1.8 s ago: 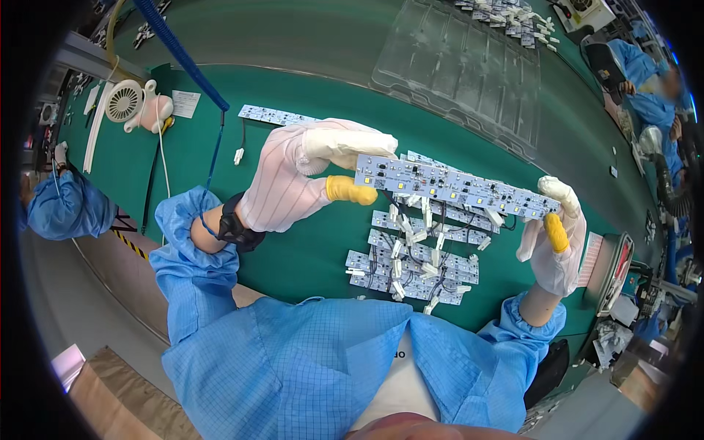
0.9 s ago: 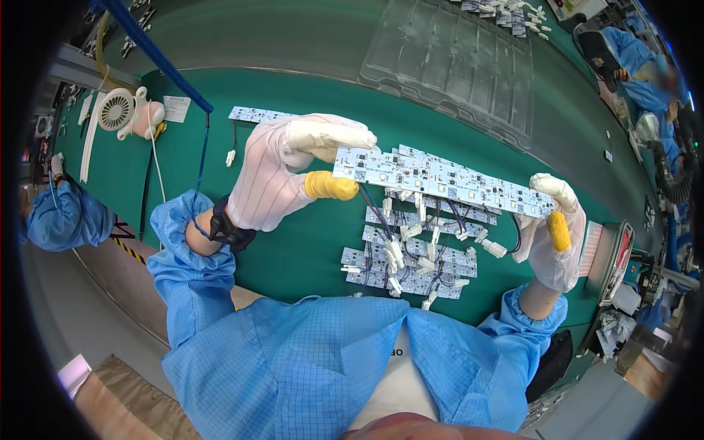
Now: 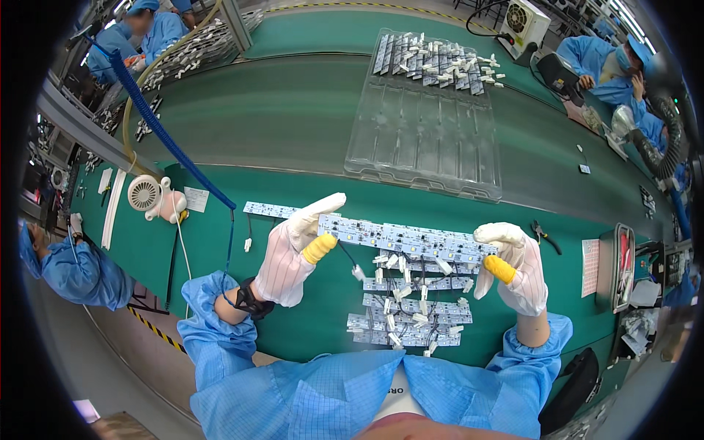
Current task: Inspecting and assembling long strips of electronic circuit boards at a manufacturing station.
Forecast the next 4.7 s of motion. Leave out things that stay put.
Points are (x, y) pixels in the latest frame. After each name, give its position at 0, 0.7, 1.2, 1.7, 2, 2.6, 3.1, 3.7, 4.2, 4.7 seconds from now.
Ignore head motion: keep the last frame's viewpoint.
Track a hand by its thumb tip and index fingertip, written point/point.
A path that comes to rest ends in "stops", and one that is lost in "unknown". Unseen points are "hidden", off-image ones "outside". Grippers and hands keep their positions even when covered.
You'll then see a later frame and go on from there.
long LED circuit board strip with wires: (408, 241) (413, 245) (414, 245) (414, 245) (415, 245) (414, 246) (418, 246) (418, 248) (423, 250) (394, 242)
left hand: (336, 242)/(335, 196) (348, 259)/(347, 218) (352, 265)/(349, 223) (352, 267)/(349, 225) (354, 271)/(350, 224) (354, 273)/(352, 226) (354, 271)/(352, 227) (352, 276)/(351, 230) (357, 282)/(354, 236) (317, 245)/(317, 212)
right hand: (488, 261)/(481, 233) (493, 256)/(484, 231) (497, 255)/(487, 227) (502, 261)/(486, 226) (500, 254)/(489, 226) (500, 252)/(490, 224) (503, 250)/(492, 222) (516, 262)/(499, 217) (523, 261)/(500, 220) (530, 154)/(532, 142)

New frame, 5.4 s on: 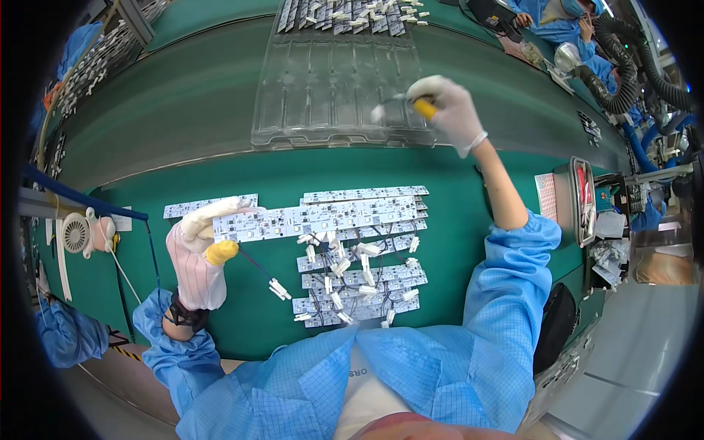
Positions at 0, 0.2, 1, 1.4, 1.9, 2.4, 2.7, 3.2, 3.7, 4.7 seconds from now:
long LED circuit board strip with wires: (315, 219) (320, 227) (339, 218) (340, 223) (341, 221) (333, 221) (331, 224) (329, 223) (326, 228) (329, 221)
small circuit board with white connector: (405, 102) (404, 127) stops
left hand: (232, 240)/(232, 203) (238, 245)/(240, 208) (283, 267)/(263, 215) (278, 276)/(264, 217) (270, 270)/(263, 213) (265, 271)/(258, 215) (260, 264)/(254, 214) (259, 264)/(253, 212) (253, 255)/(252, 209) (245, 237)/(250, 202)
right hand: (417, 103)/(410, 91) (421, 124)/(418, 101) (456, 203)/(427, 164) (455, 197)/(435, 165) (464, 208)/(434, 170) (467, 210)/(438, 169) (453, 208)/(429, 179) (454, 211)/(435, 178) (454, 217)/(433, 180) (449, 214)/(422, 185)

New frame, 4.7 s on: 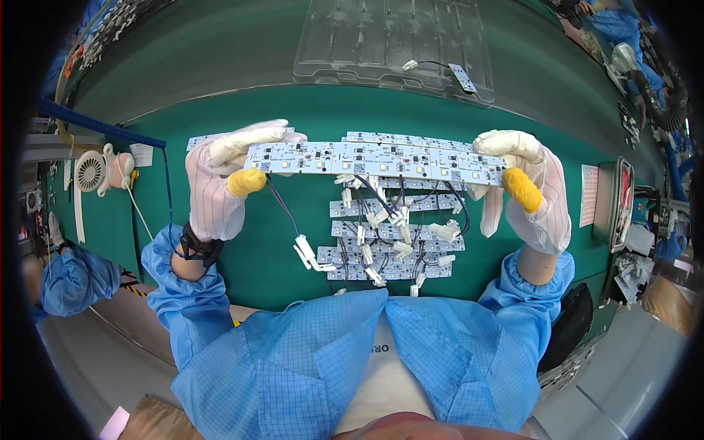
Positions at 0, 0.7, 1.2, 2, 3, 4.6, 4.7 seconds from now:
long LED circuit board strip with wires: (375, 159) (377, 165) (372, 179) (367, 168) (377, 150) (378, 141) (382, 140)
black and yellow cutting pliers: hidden (534, 153) (423, 178) (527, 162) hidden hidden hidden
left hand: (273, 168)/(284, 132) (274, 162)/(297, 135) (292, 184)/(306, 145) (284, 173)/(306, 140) (295, 186)/(290, 131) (272, 163)/(278, 124) (287, 165)/(291, 123)
right hand: (511, 174)/(483, 138) (541, 169)/(548, 144) (427, 198)/(443, 148) (531, 175)/(541, 149) (513, 160)/(484, 121) (496, 168)/(470, 128) (503, 169)/(480, 127)

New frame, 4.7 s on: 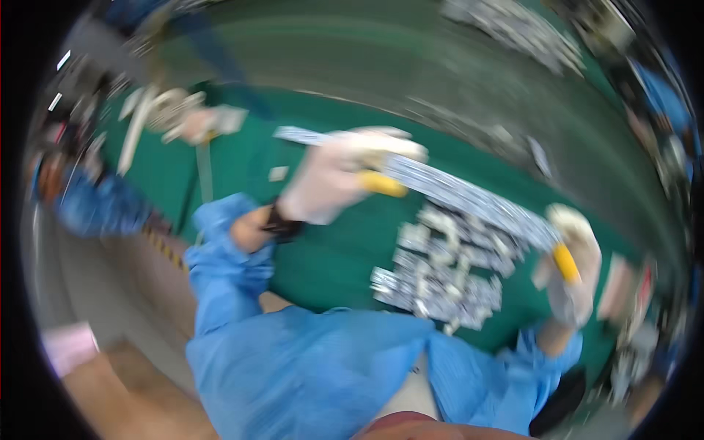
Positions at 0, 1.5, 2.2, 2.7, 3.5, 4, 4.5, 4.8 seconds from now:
long LED circuit board strip with wires: (475, 199) (487, 192) (488, 194) (481, 195) (482, 201) (480, 196) stops
left hand: (388, 192)/(401, 157) (415, 211)/(428, 159) (416, 210)/(426, 162) (398, 194)/(421, 159) (411, 207)/(423, 163) (412, 207)/(420, 158) (413, 207)/(424, 165) (413, 210)/(424, 162)
right hand: (558, 248)/(547, 209) (555, 212)/(545, 201) (553, 215)/(546, 200) (563, 245)/(550, 195) (563, 243)/(550, 198) (567, 253)/(549, 197) (562, 230)/(548, 200) (563, 243)/(550, 194)

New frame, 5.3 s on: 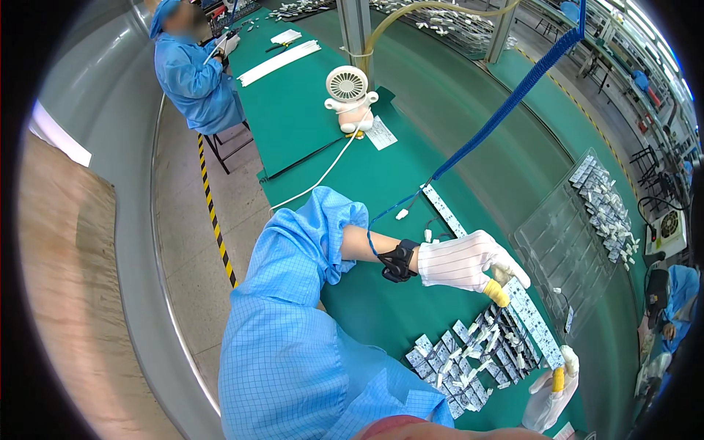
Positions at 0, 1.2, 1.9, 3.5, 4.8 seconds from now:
long LED circuit board strip with wires: (535, 322) (527, 330) (526, 329) (518, 315) (530, 328)
left hand: (501, 305)/(522, 282) (485, 312)/(505, 280) (486, 304)/(505, 280) (481, 279)/(500, 260) (483, 309)/(506, 282)

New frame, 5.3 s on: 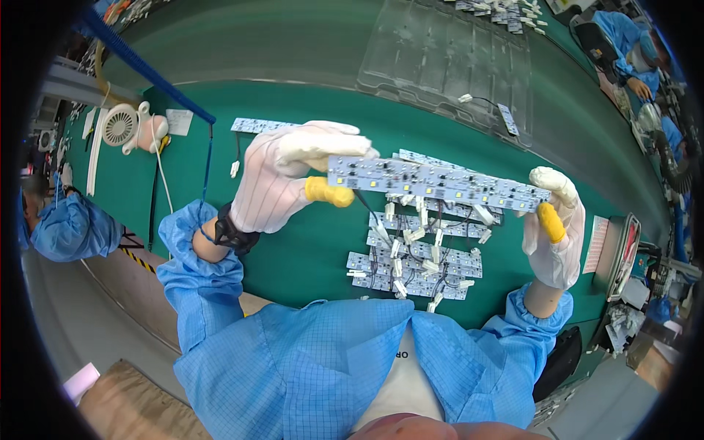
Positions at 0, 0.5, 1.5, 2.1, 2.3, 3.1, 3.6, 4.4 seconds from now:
left hand: (353, 192)/(357, 147) (351, 202)/(358, 155) (348, 209)/(357, 152) (340, 205)/(357, 147) (343, 203)/(355, 146) (336, 183)/(347, 129) (341, 149)/(348, 121) (351, 210)/(360, 150)
right hand: (549, 210)/(533, 171) (545, 207)/(529, 172) (545, 209)/(531, 174) (542, 216)/(527, 181) (541, 218)/(531, 184) (534, 230)/(522, 184) (536, 226)/(515, 189) (537, 202)/(521, 167)

